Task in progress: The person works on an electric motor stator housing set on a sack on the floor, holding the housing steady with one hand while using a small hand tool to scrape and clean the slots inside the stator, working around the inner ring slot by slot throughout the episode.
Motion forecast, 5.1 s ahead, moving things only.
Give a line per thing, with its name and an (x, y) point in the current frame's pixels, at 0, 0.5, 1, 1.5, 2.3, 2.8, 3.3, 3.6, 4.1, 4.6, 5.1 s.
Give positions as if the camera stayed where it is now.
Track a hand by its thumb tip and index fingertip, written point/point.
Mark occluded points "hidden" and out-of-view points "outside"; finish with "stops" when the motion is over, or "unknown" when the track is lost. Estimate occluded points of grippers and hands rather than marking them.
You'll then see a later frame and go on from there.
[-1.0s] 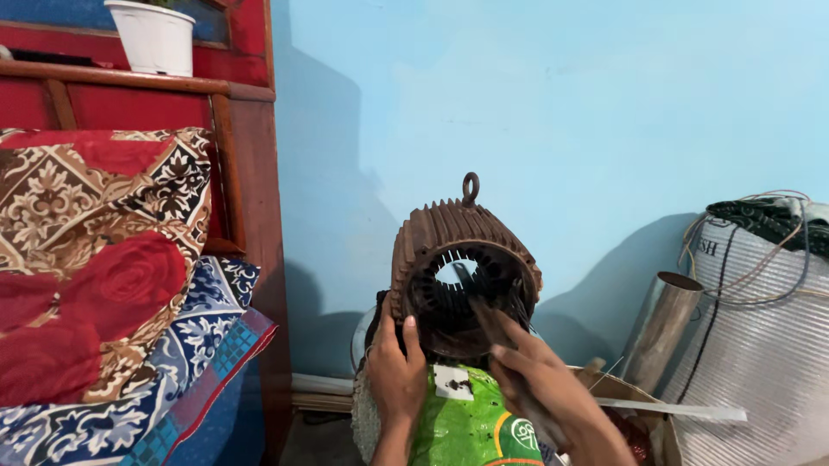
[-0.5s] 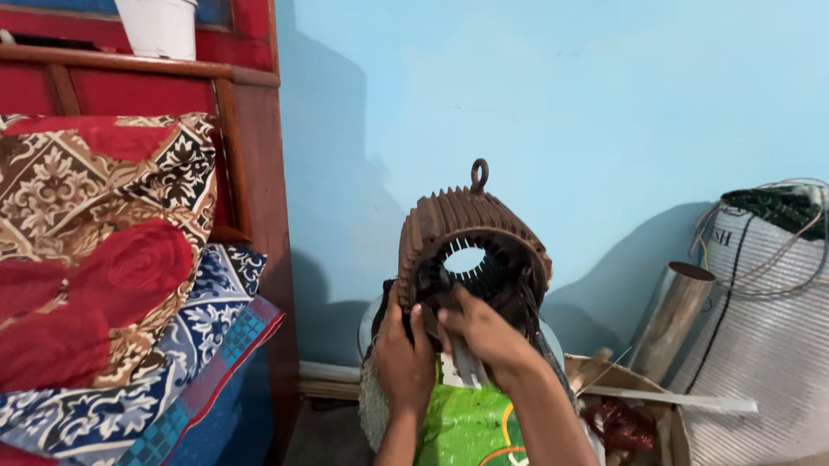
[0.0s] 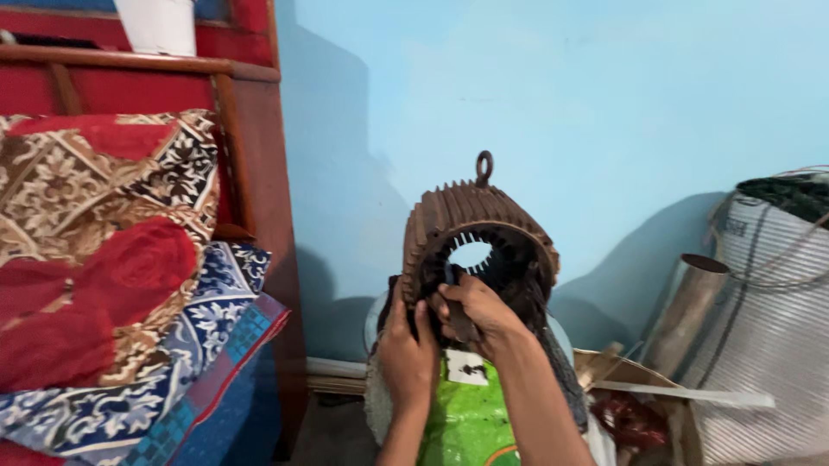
flat metal scraping blade: (460, 315) (455, 322) (456, 348) (478, 309) (463, 309) (460, 332) (460, 300) (457, 340) (465, 313) (472, 286) (460, 290)
right hand: (445, 289)/(449, 296) (439, 304)/(448, 288) (437, 318)/(438, 296) (477, 302)/(467, 297) (458, 302)/(459, 296) (453, 318)/(449, 295) (455, 300)/(452, 309) (456, 332)/(463, 308) (446, 311)/(459, 308) (482, 309)/(472, 297) (458, 303)/(454, 309)

